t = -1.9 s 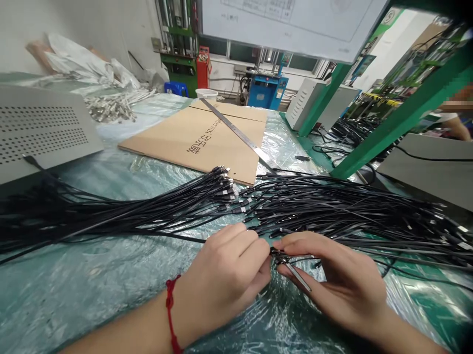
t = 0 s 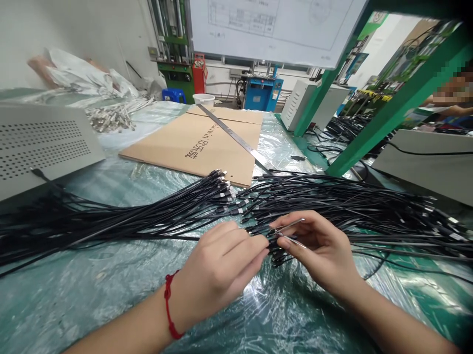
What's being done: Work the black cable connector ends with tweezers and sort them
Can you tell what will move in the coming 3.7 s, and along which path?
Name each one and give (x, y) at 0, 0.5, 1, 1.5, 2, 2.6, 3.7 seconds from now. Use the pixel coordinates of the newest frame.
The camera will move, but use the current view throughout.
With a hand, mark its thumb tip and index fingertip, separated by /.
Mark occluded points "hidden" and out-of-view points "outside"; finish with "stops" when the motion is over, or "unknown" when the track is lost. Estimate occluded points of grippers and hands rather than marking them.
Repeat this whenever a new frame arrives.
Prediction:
metal tweezers: (290, 232) (292, 242) (284, 263) (280, 267) (282, 260) (284, 221) (284, 260)
small bunch of black cables with connectors: (265, 234) (266, 237) (266, 245) (264, 248) (265, 248) (263, 230) (264, 248)
left hand: (260, 252)/(269, 247) (259, 243)/(264, 242) (258, 248)/(261, 249) (259, 249)/(257, 254) (258, 249)/(256, 257) (259, 246)/(270, 239) (250, 246)/(253, 258)
right hand: (278, 239)/(281, 224) (280, 245)/(283, 230) (276, 256)/(272, 243) (277, 256)/(268, 250) (272, 255)/(270, 252) (276, 230)/(279, 218) (275, 258)/(269, 252)

